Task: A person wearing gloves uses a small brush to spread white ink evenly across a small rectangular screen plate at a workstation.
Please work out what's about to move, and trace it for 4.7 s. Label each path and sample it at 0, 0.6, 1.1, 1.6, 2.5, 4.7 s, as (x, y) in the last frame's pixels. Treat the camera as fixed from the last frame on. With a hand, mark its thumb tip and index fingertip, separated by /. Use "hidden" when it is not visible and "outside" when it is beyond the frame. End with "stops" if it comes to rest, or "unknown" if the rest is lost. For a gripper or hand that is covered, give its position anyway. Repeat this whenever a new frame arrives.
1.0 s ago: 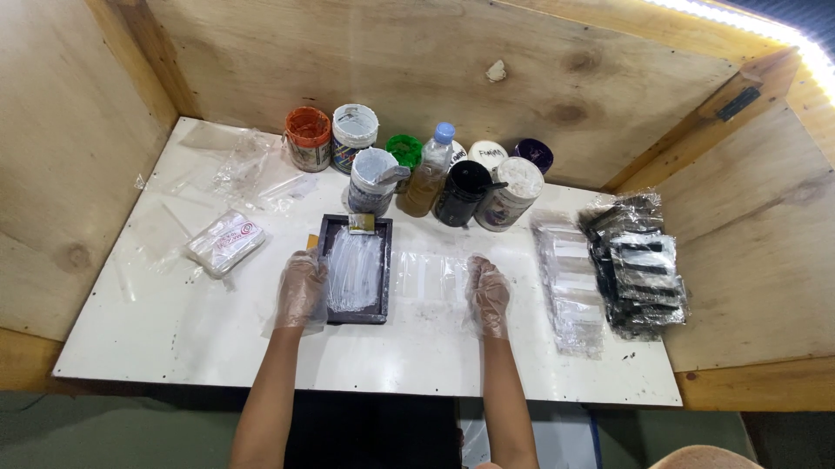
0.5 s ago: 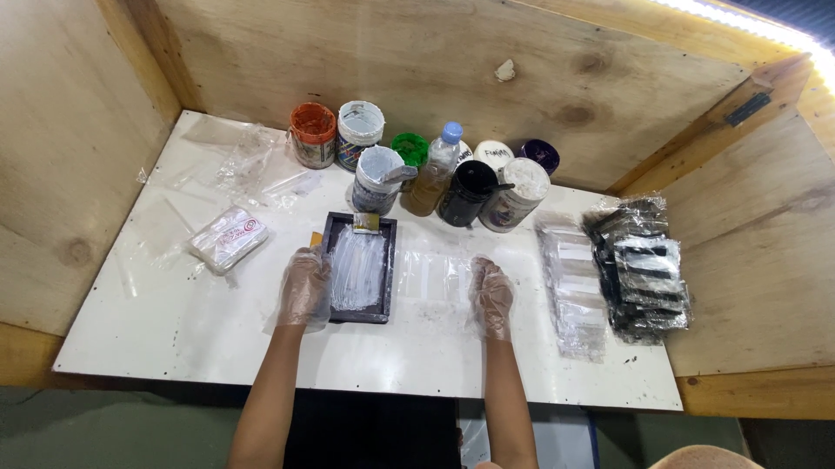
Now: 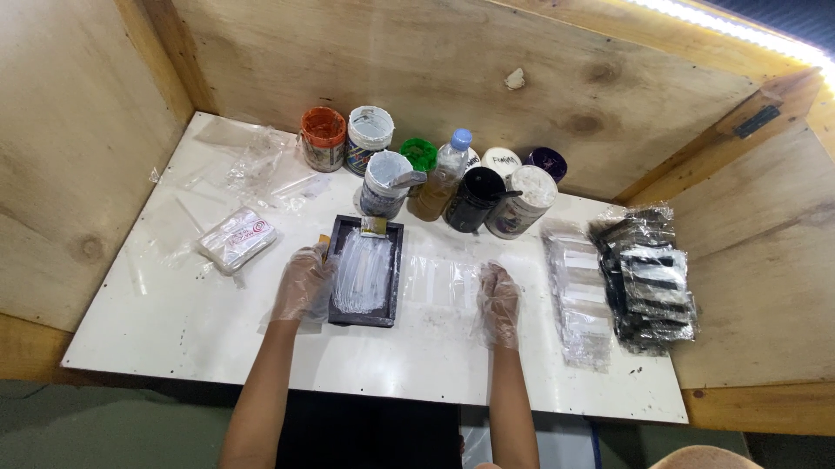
small yellowish ink brush (squeegee): (374, 227) (374, 227) (370, 228) (376, 239) (363, 291) (359, 294)
left hand: (333, 265)/(327, 253) (336, 278)/(327, 262) (335, 251)/(334, 260) (324, 249)/(323, 256) (330, 272)/(325, 256) (342, 282)/(348, 245)
right hand: (486, 272)/(485, 264) (426, 252)/(430, 252) (374, 221)/(387, 210) (370, 234)/(383, 231) (361, 297)/(373, 290) (352, 292)/(362, 300)

